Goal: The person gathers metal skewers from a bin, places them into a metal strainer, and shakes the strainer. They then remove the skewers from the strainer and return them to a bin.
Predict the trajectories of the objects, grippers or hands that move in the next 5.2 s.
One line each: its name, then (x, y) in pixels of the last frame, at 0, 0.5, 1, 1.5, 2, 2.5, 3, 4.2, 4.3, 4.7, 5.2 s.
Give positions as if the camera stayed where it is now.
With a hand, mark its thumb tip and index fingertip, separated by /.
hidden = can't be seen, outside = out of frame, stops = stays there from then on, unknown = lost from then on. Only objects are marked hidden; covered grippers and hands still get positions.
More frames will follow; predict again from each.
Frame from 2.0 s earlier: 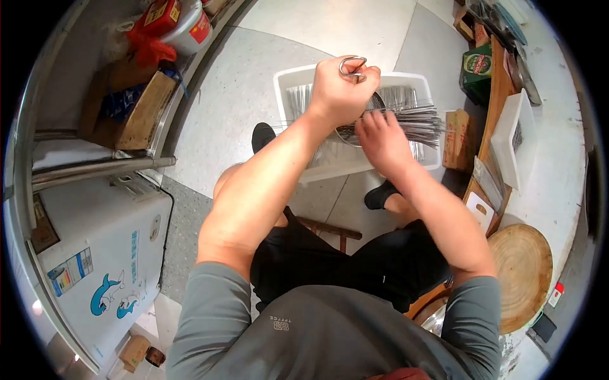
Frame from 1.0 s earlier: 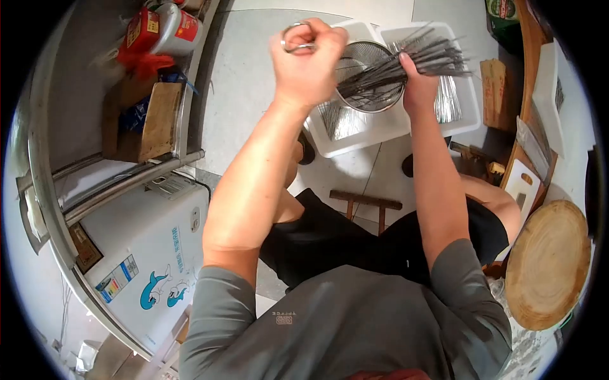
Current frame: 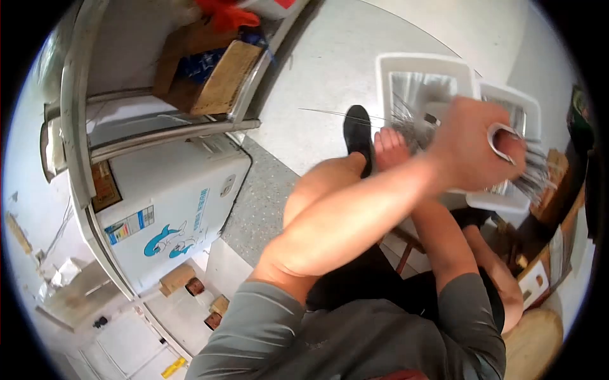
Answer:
metal mesh strainer with wooden handle: (455, 135) (422, 115) (425, 122) (441, 138) (444, 132) (442, 137) (444, 133) (454, 140) (451, 141) (514, 219) (517, 220)
bundle of dark metal skewers: (531, 169) (453, 128) (441, 140) (452, 168) (455, 163) (452, 169) (456, 165) (461, 162) (457, 161) (547, 237) (540, 162)
stray thin metal skewers: (350, 115) (379, 123) (375, 121) (374, 122) (381, 117) (390, 118) (414, 116) hidden hidden hidden hidden
left hand: (510, 144)/(496, 146) (500, 164)/(486, 155) (516, 190)/(500, 177) (539, 233)/(524, 217) (548, 226)/(531, 207) (546, 223)/(530, 212) (549, 230)/(531, 211) (551, 224)/(539, 205) (554, 205)/(536, 198) (552, 151)/(532, 162) (544, 138)/(525, 169)
right hand: (381, 151)/(380, 135) (376, 130)/(377, 125) (378, 128)/(379, 127) (384, 128)/(384, 124) (395, 121)/(395, 118) (395, 124)/(395, 120) (389, 118)/(389, 115) (406, 144)/(408, 134) (417, 162)/(420, 153) (512, 219)/(524, 208) (555, 161)/(567, 140)

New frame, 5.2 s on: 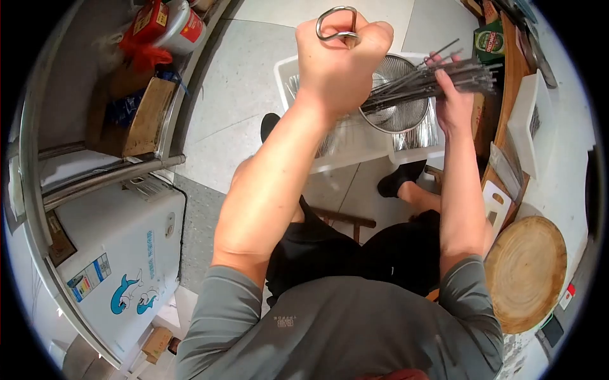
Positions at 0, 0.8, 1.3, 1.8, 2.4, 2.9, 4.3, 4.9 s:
metal mesh strainer with wooden handle: (392, 93) (360, 69) (317, 78) (322, 87) (328, 71) (329, 74) (354, 88) (357, 76)
bundle of dark metal skewers: (430, 82) (413, 54) (411, 40) (387, 54) (378, 69) (382, 68) (385, 40) (388, 57)
left hand: (376, 29)/(371, 54) outside/(303, 19) outside/(231, 24) (272, 2)/(274, 42) (285, 17)/(276, 51) (298, 22)/(291, 53) (331, 32)/(321, 57) (312, 42)/(311, 50)
right hand: (440, 71)/(450, 55) (430, 16)/(426, 30) outside/(433, 3) (392, 10)/(390, 26) (368, 41)/(373, 51) (386, 38)/(391, 37) (378, 10)/(379, 17) (385, 28)/(393, 23)

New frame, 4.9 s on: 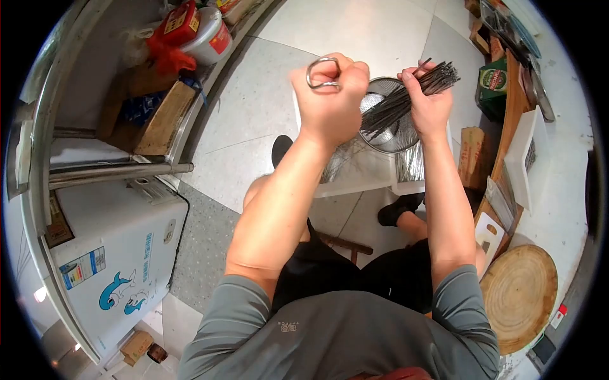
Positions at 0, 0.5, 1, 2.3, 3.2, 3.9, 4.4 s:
metal mesh strainer with wooden handle: (388, 115) (383, 109) (379, 108) (403, 110) (371, 120) (387, 115) (383, 117)
bundle of dark metal skewers: (407, 98) (410, 96) (411, 104) (466, 79) (405, 106) (410, 100) (404, 104)
left hand: (355, 81)/(354, 88) (356, 62)/(344, 89) (346, 59)/(336, 85) (277, 46)/(305, 96) (344, 67)/(340, 93) (362, 73)/(353, 94) (355, 80)/(353, 98)
right hand: (408, 72)/(415, 67) (425, 61)/(423, 68) (430, 69)/(429, 76) (506, 39)/(493, 50) (423, 67)/(419, 79) (422, 69)/(418, 76) (414, 79)/(411, 87)

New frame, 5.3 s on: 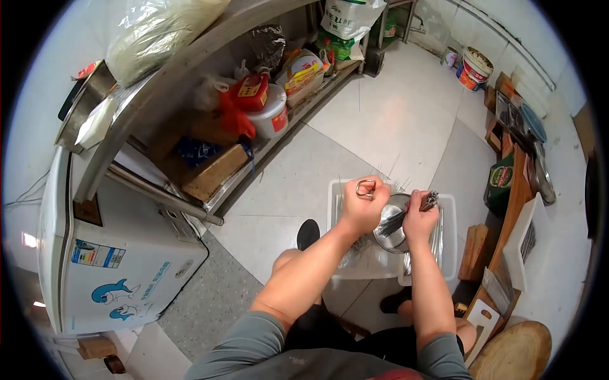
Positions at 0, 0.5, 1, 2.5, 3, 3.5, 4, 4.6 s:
metal mesh strainer with wooden handle: (394, 224) (392, 226) (395, 226) (404, 222) (422, 202) (424, 182) (378, 181) (360, 178)
bundle of dark metal skewers: (406, 215) (409, 214) (412, 217) (436, 219) (479, 212) (515, 247) (544, 281) (540, 263)
left hand: (381, 187)/(378, 199) (390, 192)/(380, 205) (386, 209)/(388, 203) (395, 194)/(389, 201) (367, 172)/(366, 191) (326, 149)/(333, 171) (279, 176)/(289, 194) (283, 175)/(291, 193)
right hand: (413, 192)/(413, 199) (417, 191)/(416, 198) (424, 198)/(423, 201) (482, 200)/(472, 214) (534, 242)/(527, 241) (536, 294)/(532, 278) (551, 317)/(548, 313) (561, 244)/(553, 253)

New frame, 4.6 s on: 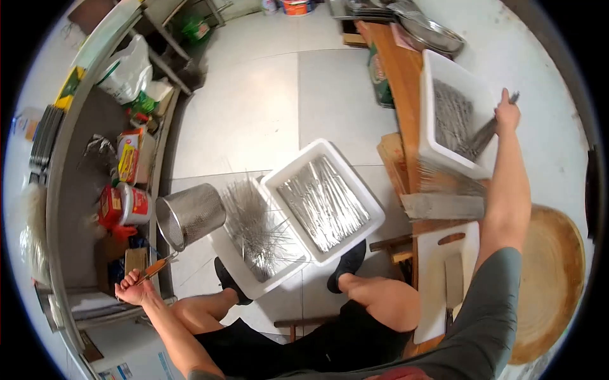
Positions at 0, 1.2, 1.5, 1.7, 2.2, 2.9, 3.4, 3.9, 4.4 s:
metal mesh strainer with wooden handle: (188, 218) (270, 263) (295, 257) (307, 254) (278, 267) (292, 245) (285, 225) (292, 219) (249, 240)
bundle of dark metal skewers: (487, 133) (452, 122) (452, 122) (452, 122) (452, 122) hidden hidden hidden hidden
left hand: (116, 282)/(127, 288) (229, 226)/(236, 242) (321, 220)/(296, 209) (324, 264)/(291, 240) (279, 349)/(277, 340) (263, 350)/(262, 345) (267, 345)/(268, 340) (272, 344)/(273, 341) (265, 342)/(265, 337)
right hand: (503, 88)/(500, 105) (361, 310)/(371, 305) (362, 300)/(372, 294) (353, 304)/(364, 297) (311, 316)/(312, 307) (262, 258)/(258, 265) (312, 271)/(314, 280) (353, 237)/(358, 230) (273, 259)/(266, 233)

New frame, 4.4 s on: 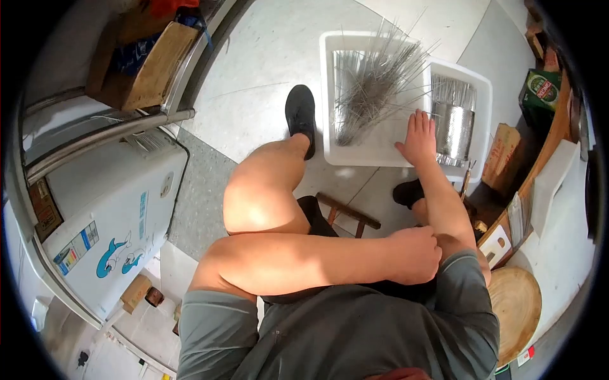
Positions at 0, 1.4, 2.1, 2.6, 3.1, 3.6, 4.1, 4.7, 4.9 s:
single metal skewer: hidden hidden (416, 104) (450, 100) (445, 100) hidden hidden hidden hidden
left hand: (420, 269)/(417, 261) (419, 268)/(418, 258) (415, 265)/(412, 256) (416, 258)/(412, 250) (421, 259)/(419, 247) (416, 257)/(413, 247) (413, 252)/(413, 244) (410, 245)/(411, 237) (410, 245)/(410, 237)
right hand: (400, 143)/(416, 114) (384, 96)/(410, 92) (439, 89)/(426, 90) (473, 83)/(466, 88) (457, 89)/(452, 88) (395, 134)/(406, 109) (402, 124)/(404, 122) (404, 127)/(405, 127) (405, 128)/(406, 129)

